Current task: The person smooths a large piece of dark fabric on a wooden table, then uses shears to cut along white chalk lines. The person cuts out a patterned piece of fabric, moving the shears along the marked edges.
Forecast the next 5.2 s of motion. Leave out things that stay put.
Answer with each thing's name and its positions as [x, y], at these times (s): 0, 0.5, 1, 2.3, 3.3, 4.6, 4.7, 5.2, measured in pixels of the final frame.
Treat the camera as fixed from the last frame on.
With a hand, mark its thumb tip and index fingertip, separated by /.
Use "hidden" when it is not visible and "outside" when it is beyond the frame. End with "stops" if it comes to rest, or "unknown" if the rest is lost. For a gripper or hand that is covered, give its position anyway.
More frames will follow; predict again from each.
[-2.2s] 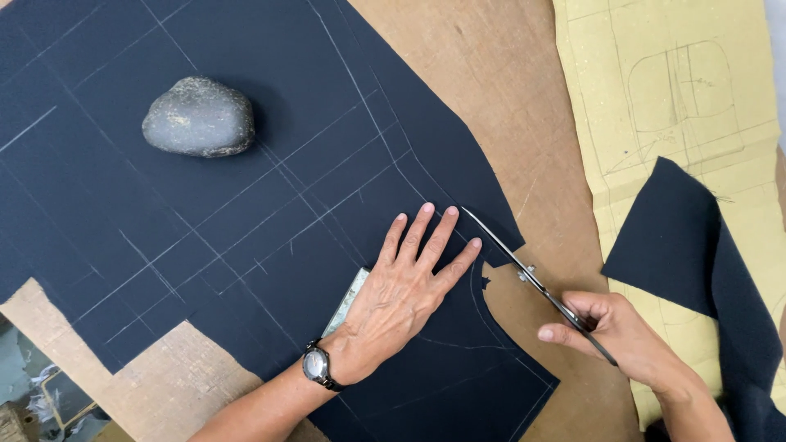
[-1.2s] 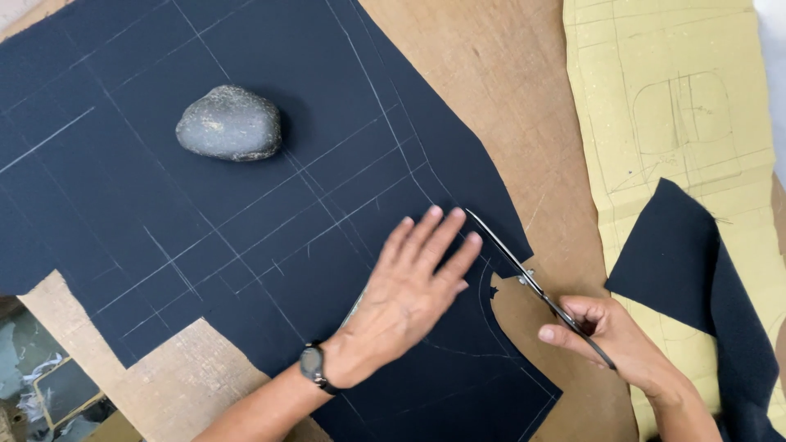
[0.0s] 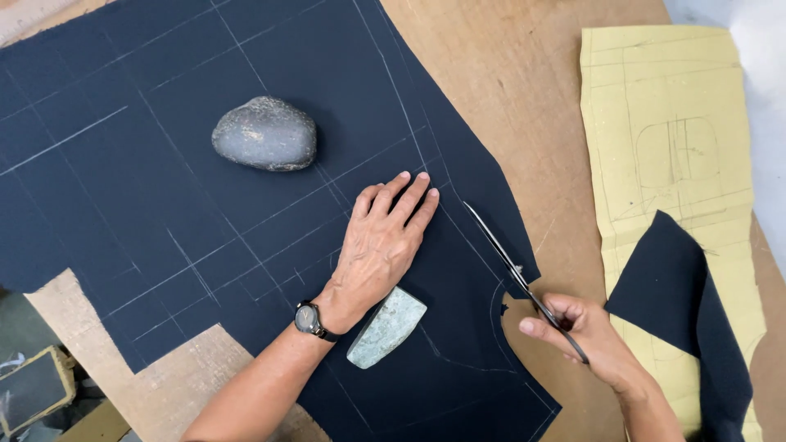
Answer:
black-handled tailor's shears: [523, 282] [519, 280] [512, 273] [490, 262] [479, 252] [478, 229] [475, 223] [467, 213]
left hand: [414, 212]/[433, 192] [415, 213]/[433, 192] [415, 215]/[431, 192] [413, 216]/[431, 189] [415, 211]/[426, 180] stops
right hand: [520, 322]/[566, 337] [514, 321]/[564, 334] [503, 312]/[554, 326] [481, 300]/[533, 319] [466, 293]/[519, 312] [467, 269]/[513, 291] [466, 261]/[511, 286] [456, 253]/[504, 274]

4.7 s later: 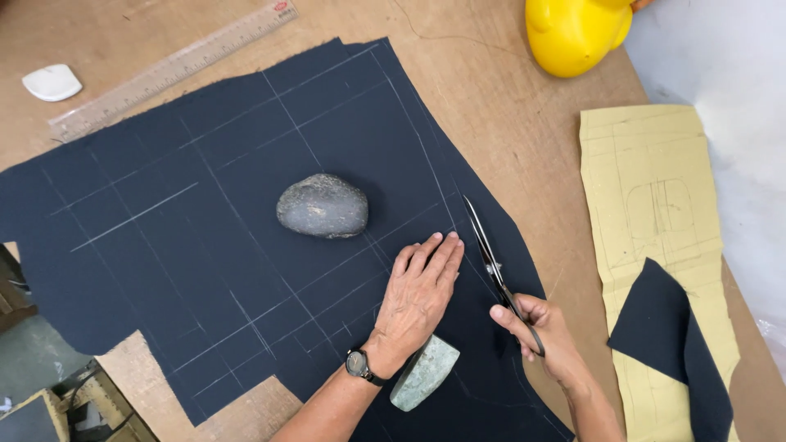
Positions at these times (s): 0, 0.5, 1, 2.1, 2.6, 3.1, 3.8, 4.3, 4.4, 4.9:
black-handled tailor's shears: [497, 275] [491, 266] [489, 258] [482, 236] [480, 237] [481, 227] [479, 225] [478, 216] [476, 212] [474, 208]
right hand: [492, 309]/[533, 332] [483, 302]/[526, 321] [478, 288]/[514, 309] [481, 266]/[496, 292] [475, 269]/[495, 293] [476, 257]/[494, 282] [472, 256]/[493, 280] [478, 245]/[496, 270] [475, 241]/[494, 265] [467, 239]/[489, 261]

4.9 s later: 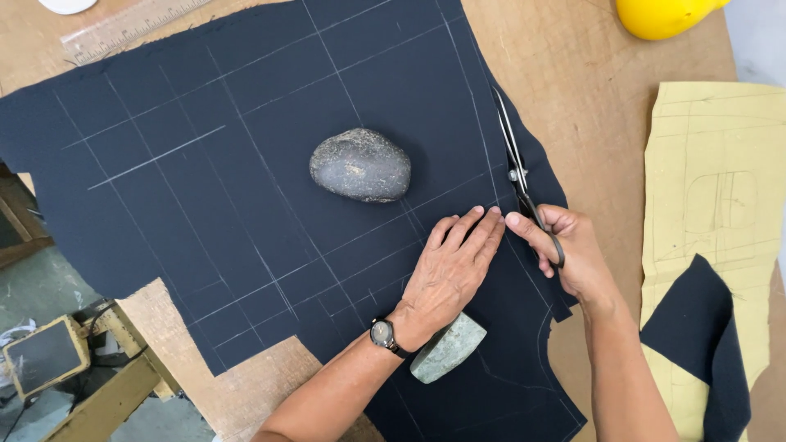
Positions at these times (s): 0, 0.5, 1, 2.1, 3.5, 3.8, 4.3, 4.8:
black-handled tailor's shears: [521, 183] [521, 173] [529, 190] [520, 166] [514, 144] [513, 142] [517, 138] [510, 123]
right hand: [509, 216]/[529, 243] [514, 205]/[530, 234] [524, 223]/[538, 251] [517, 196]/[533, 225] [506, 177]/[525, 205] [502, 178]/[524, 203] [512, 170]/[529, 199] [501, 158]/[540, 188]

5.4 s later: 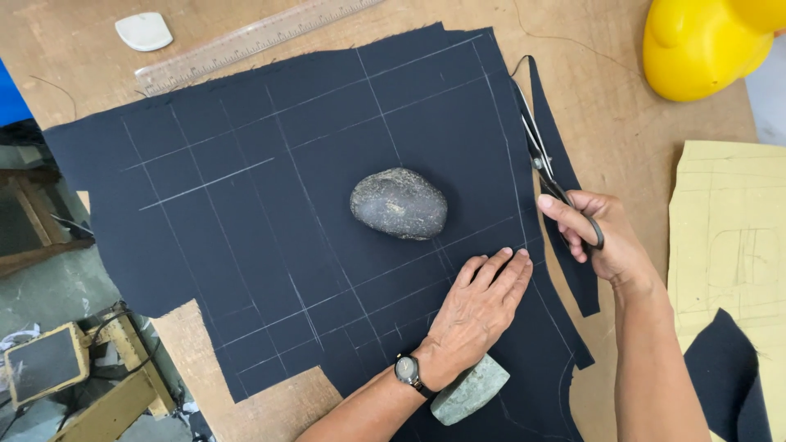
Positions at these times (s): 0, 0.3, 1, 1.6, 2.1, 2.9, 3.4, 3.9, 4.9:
black-handled tailor's shears: [545, 171] [546, 176] [537, 153] [535, 150] [537, 147] [533, 131] [534, 129] [532, 126] [529, 114]
right hand: [539, 202]/[568, 232] [539, 210]/[575, 237] [525, 188]/[566, 216] [525, 183]/[562, 215] [529, 178]/[557, 211] [524, 161]/[556, 190] [526, 160]/[556, 190] [526, 163]/[564, 189] [520, 146]/[557, 174]

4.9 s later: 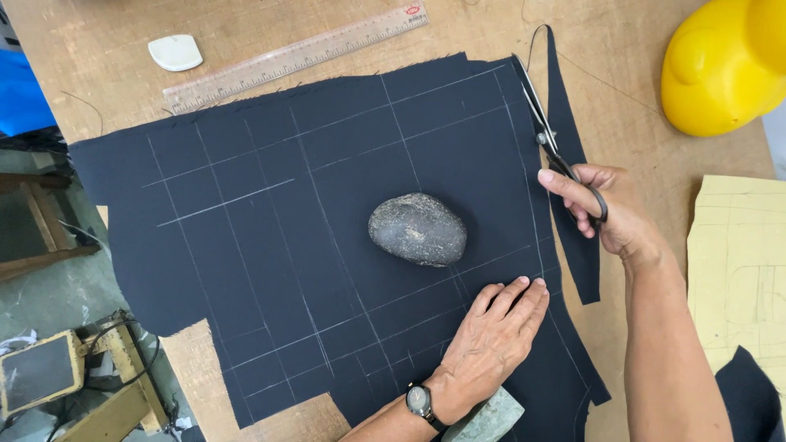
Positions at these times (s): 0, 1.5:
black-handled tailor's shears: [549, 144] [649, 439]
right hand: [539, 175]/[576, 204] outside

